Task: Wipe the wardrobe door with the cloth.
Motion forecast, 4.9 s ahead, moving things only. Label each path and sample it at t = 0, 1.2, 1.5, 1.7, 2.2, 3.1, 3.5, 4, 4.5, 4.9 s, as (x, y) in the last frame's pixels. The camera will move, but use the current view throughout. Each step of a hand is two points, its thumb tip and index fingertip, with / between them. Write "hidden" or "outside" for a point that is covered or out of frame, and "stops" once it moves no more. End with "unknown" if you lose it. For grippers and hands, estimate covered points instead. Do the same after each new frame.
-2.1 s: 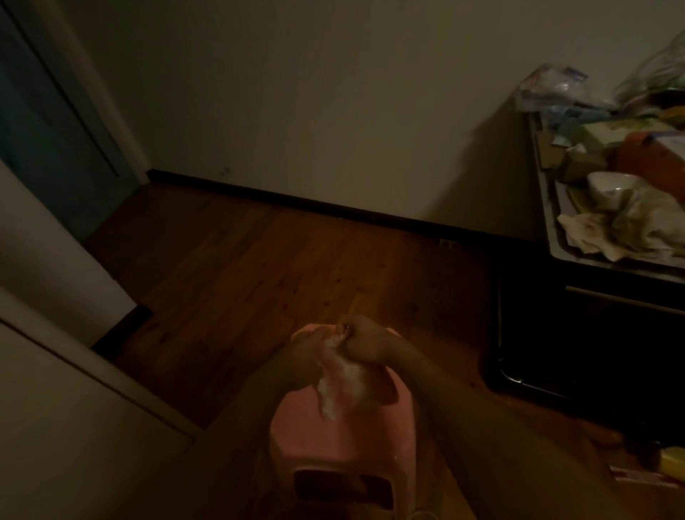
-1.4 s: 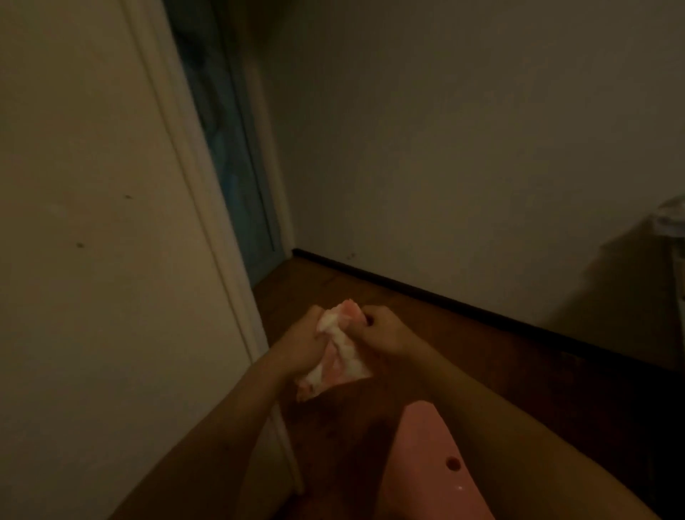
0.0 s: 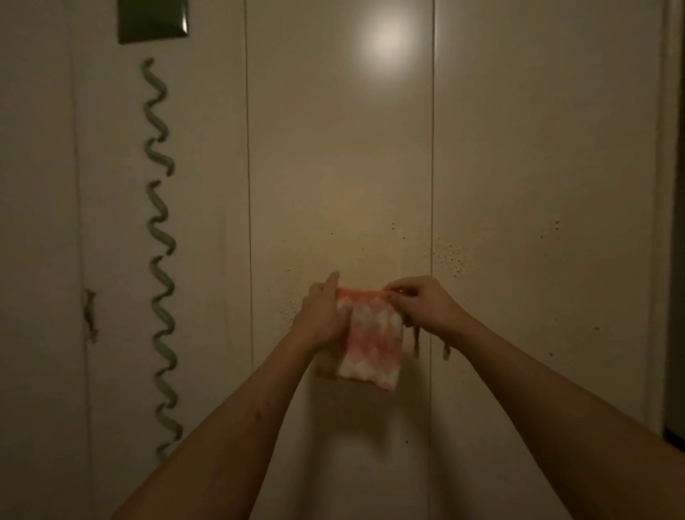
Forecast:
pink and white patterned cloth: (365, 338) (377, 313) (379, 307) (380, 303) (374, 247) (360, 203) (359, 200) (357, 209) (346, 257) (344, 291)
left hand: (350, 301)/(338, 273) (355, 262)/(354, 269) (351, 257)/(347, 259) (340, 259)/(341, 252) (331, 220)/(333, 219) (325, 197)/(325, 188) (351, 199)/(338, 172) (345, 210)/(337, 181) (335, 259)/(327, 230) (332, 292)/(324, 264)
right hand: (390, 293)/(380, 294) (409, 273)/(412, 276) (406, 270)/(412, 270) (418, 269)/(413, 271) (412, 213)/(408, 211) (385, 189)/(389, 176) (362, 204)/(369, 171) (364, 212)/(374, 182) (353, 263)/(363, 233) (352, 297)/(359, 266)

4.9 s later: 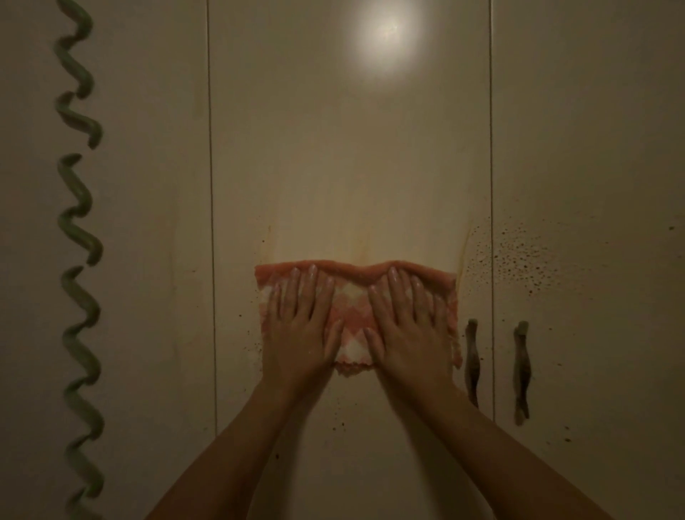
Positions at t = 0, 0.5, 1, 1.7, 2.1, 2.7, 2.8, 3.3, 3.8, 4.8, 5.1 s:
pink and white patterned cloth: (356, 316) (338, 272) (306, 203) (299, 286) (299, 360) (313, 453) (312, 454) (333, 377) (368, 264) (440, 247) (491, 237)
left hand: (337, 318)/(325, 276) (320, 274)/(303, 230) (287, 210)/(268, 166) (280, 294)/(259, 252) (281, 366)/(260, 323) (294, 453)/(275, 409) (293, 451)/(274, 406) (313, 377)/(294, 334) (351, 271)/(333, 232) (419, 248)/(404, 206) (472, 238)/(456, 195)
right hand: (368, 326)/(380, 279) (348, 276)/(362, 231) (320, 211)/(330, 168) (311, 294)/(320, 250) (315, 368)/(320, 324) (333, 461)/(332, 415) (333, 461)/(333, 415) (349, 380)/(356, 338) (382, 266)/(393, 225) (459, 250)/(469, 205) (513, 242)/(527, 195)

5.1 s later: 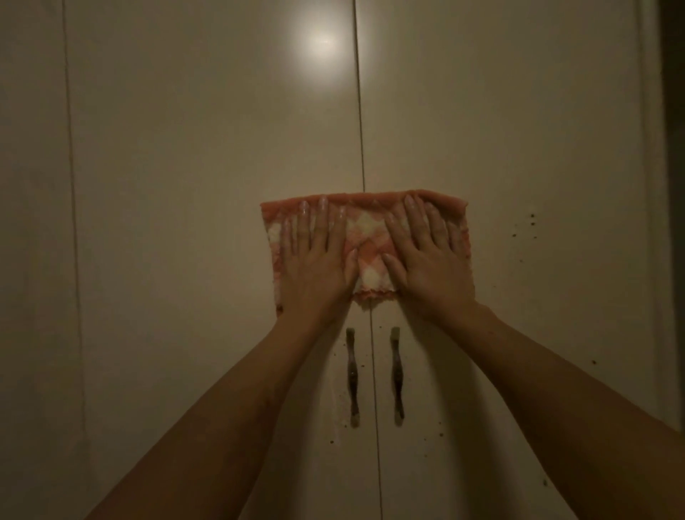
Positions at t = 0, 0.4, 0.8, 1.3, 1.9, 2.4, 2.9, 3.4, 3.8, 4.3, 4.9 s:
pink and white patterned cloth: (368, 248) (426, 230) (443, 235) (365, 183) (270, 166) (365, 177) (491, 194) (537, 221) (540, 304) (545, 350) (569, 238)
left hand: (350, 249)/(334, 208) (410, 228)/(395, 186) (425, 235)/(413, 193) (349, 179)/(334, 136) (253, 169)/(238, 129) (357, 174)/(342, 131) (489, 190)/(474, 147) (530, 218)/(514, 177) (526, 303)/(513, 260) (527, 347)/(510, 305) (567, 237)/(547, 195)
right hand: (386, 251)/(397, 207) (444, 232)/(455, 189) (461, 236)/(472, 193) (378, 180)/(393, 138) (284, 164)/(289, 122) (376, 173)/(380, 131) (504, 193)/(513, 149) (553, 218)/(567, 174) (561, 302)/(564, 265) (562, 343)/(565, 304) (585, 232)/(593, 191)

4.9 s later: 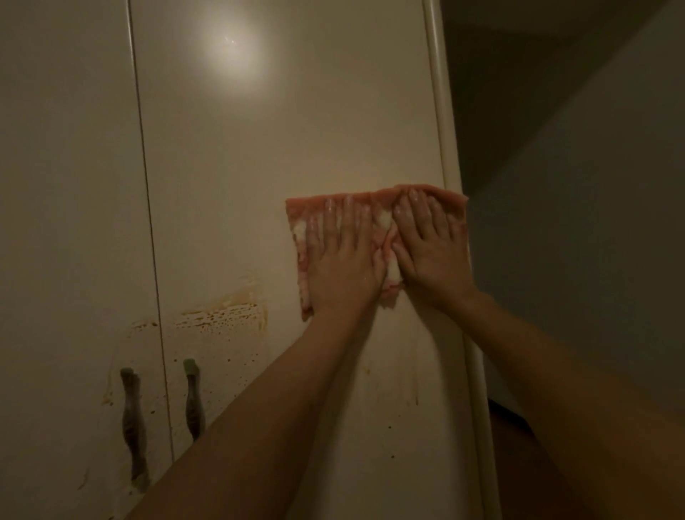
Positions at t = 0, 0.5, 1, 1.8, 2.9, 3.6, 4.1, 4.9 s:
pink and white patterned cloth: (382, 247) (397, 258) (416, 361) (408, 398) (313, 335) (335, 465) outside outside
left hand: (377, 246)/(358, 204) (391, 256)/(373, 215) (411, 360)/(399, 315) (394, 403)/(387, 357) (298, 334)/(280, 290) (323, 468)/(310, 420) outside/(327, 503) outside
right hand: (395, 240)/(403, 200) (411, 256)/(418, 217) (433, 355)/(441, 315) (422, 389)/(430, 347) (331, 331)/(339, 290) (351, 458)/(359, 408) outside/(372, 490) outside/(389, 511)

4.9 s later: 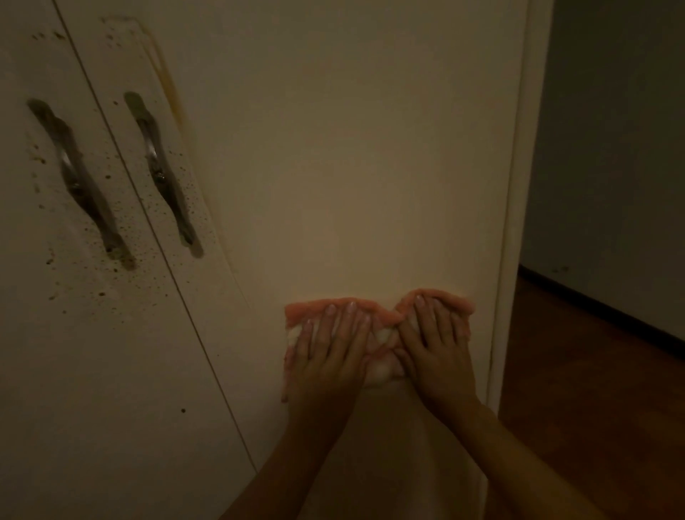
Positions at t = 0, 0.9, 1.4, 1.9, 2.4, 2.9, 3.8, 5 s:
pink and white patterned cloth: (381, 344) (427, 161) (429, 273) (424, 332) (437, 237) (405, 70) (69, 11) outside
left hand: (365, 349)/(359, 313) (414, 158)/(403, 101) (415, 276)/(413, 229) (409, 334)/(410, 299) (423, 244)/(422, 191) (392, 70)/outside (35, 32)/outside outside
right hand: (397, 339)/(401, 300) (446, 150)/(465, 92) (446, 272)/(464, 230) (440, 331)/(458, 295) (452, 231)/(466, 191) (428, 67)/(455, 2) (96, 17)/outside outside

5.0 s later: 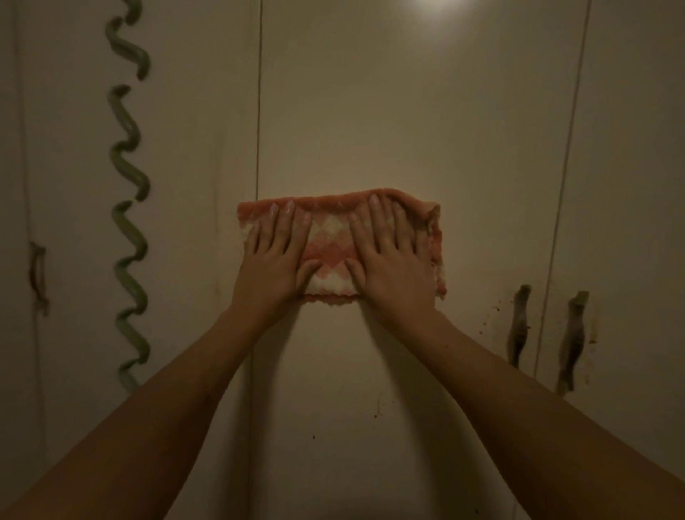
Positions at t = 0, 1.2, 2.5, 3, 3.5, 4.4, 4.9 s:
pink and white patterned cloth: (339, 249) (365, 454) (324, 370) (364, 432) (409, 331) (423, 356) (475, 433)
left hand: (316, 259)/(302, 215) (347, 476)/(321, 434) (299, 385)/(276, 348) (346, 443)/(323, 403) (395, 343)/(378, 304) (413, 379)/(411, 327) (469, 447)/(469, 391)
right hand: (352, 255)/(362, 211) (385, 450)/(373, 413) (341, 374)/(335, 339) (396, 436)/(385, 397) (423, 325)/(433, 285) (432, 361)/(445, 314) (487, 445)/(488, 386)

